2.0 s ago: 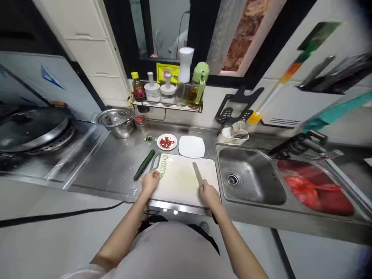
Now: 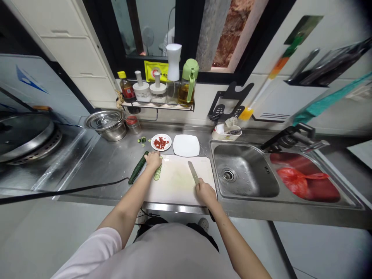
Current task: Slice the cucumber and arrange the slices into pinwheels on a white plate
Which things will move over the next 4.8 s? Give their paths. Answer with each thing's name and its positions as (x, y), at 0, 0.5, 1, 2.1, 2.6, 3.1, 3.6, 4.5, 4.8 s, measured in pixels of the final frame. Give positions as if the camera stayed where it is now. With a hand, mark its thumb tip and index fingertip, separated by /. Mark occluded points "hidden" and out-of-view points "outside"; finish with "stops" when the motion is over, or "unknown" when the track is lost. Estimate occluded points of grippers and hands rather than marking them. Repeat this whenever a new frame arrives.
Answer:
cleaver with black handle: (195, 177) (196, 178) (196, 178) (187, 185) (186, 184) stops
thin cucumber slice: (161, 157) (168, 160) (167, 159) (175, 172) stops
left hand: (160, 158)/(160, 156) (164, 158)/(166, 159) (167, 159)/(165, 158) (171, 169)/(172, 170) stops
right hand: (199, 185)/(198, 183) (199, 185)/(198, 183) (200, 185)/(199, 183) (194, 191)/(192, 191) (193, 191)/(191, 191) (193, 191)/(190, 189) stops

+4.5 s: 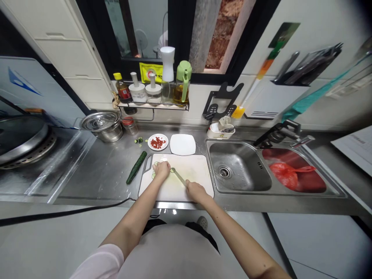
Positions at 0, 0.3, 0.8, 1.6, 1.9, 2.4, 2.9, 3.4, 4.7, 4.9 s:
cleaver with black handle: (183, 181) (183, 181) (183, 181) (186, 184) (187, 185) (187, 185) (188, 186) (186, 183) (203, 172) (207, 175)
thin cucumber slice: (173, 170) (172, 170) (173, 170) (175, 171) (175, 172) (175, 172) (175, 172) (158, 179) stops
left hand: (169, 167)/(170, 168) (169, 167)/(170, 168) (169, 167)/(170, 168) (170, 170)/(172, 169) (170, 170)/(173, 169) (170, 170)/(173, 170) (170, 170)/(173, 169) (155, 179)/(156, 176) (150, 179)/(151, 177) (151, 178)/(152, 176)
right hand: (190, 188)/(187, 186) (190, 187)/(187, 185) (190, 187)/(187, 186) (192, 190)/(189, 189) (191, 190)/(189, 189) (191, 190)/(189, 188) (191, 190)/(190, 190) (190, 188)/(191, 189) (203, 174)/(203, 175) (207, 174)/(205, 176)

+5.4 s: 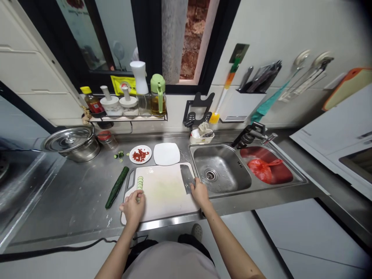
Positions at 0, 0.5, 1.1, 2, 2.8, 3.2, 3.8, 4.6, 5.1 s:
square white plate: (167, 153) (167, 153) (168, 153) (166, 168) (163, 182) stops
left hand: (141, 195)/(143, 192) (158, 173)/(157, 170) (155, 162)/(155, 159) (152, 179)/(151, 174) (147, 195)/(147, 189) (147, 196)/(148, 190) (147, 195)/(147, 189) (136, 198)/(133, 197) (140, 192)/(137, 193)
right hand: (193, 183)/(195, 180) (192, 181)/(194, 180) (180, 156)/(180, 156) unknown

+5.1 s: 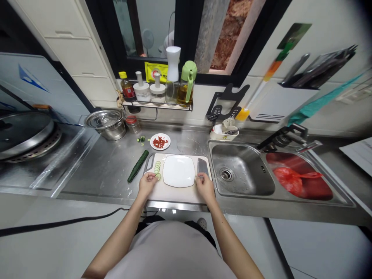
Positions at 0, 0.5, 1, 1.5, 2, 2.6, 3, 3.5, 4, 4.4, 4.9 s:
thin cucumber slice: (158, 177) (174, 170) (176, 168) (177, 165) (178, 164) (179, 160) stops
left hand: (159, 175)/(155, 175) (173, 171)/(170, 169) (172, 165)/(174, 173) (176, 169)/(173, 172) (179, 167)/(176, 169) (180, 162)/(177, 164) (178, 161)/(176, 161) stops
right hand: (198, 177)/(196, 175) (177, 170)/(175, 170) (180, 169)/(176, 168) (180, 170)/(176, 169) (181, 168)/(180, 170) (182, 164)/(180, 166) stops

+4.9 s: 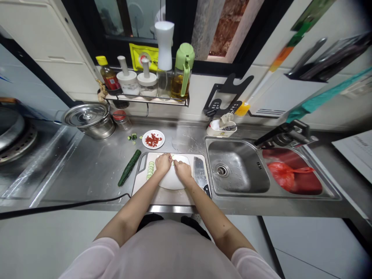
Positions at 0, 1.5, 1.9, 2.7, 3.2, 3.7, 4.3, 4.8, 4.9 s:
thin cucumber slice: (149, 176) (149, 176) (149, 176) (149, 177) (160, 172) (169, 167) (172, 163) stops
left hand: (171, 159)/(171, 159) (168, 157)/(168, 156) (147, 171)/(146, 169) (148, 179)/(146, 179) (159, 170)/(157, 169) (167, 163)/(166, 163) (173, 164)/(168, 157) stops
right hand: (175, 164)/(175, 163) (178, 165)/(177, 162) (183, 170)/(181, 166) (184, 175)/(182, 172) (175, 169)/(172, 167) (174, 167)/(172, 167) (176, 168)/(173, 166) (176, 168)/(174, 171) (175, 168)/(174, 171)

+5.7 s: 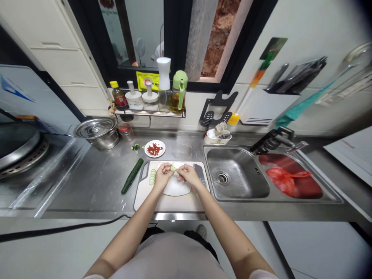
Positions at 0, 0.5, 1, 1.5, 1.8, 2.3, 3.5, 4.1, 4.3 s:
left hand: (174, 170)/(171, 166) (171, 169)/(171, 166) (171, 168)/(171, 165) (170, 167)/(171, 166) (172, 167)/(171, 165) (173, 166)/(172, 166) (172, 166)/(172, 165) (167, 164)/(167, 163) (158, 170)/(158, 168)
right hand: (176, 169)/(179, 171) (179, 167)/(177, 168) (178, 165)/(176, 166) (177, 165)/(176, 165) (177, 165)/(177, 165) (179, 165)/(179, 164) (184, 169)/(184, 172) (185, 174)/(184, 176) (183, 178)/(182, 180)

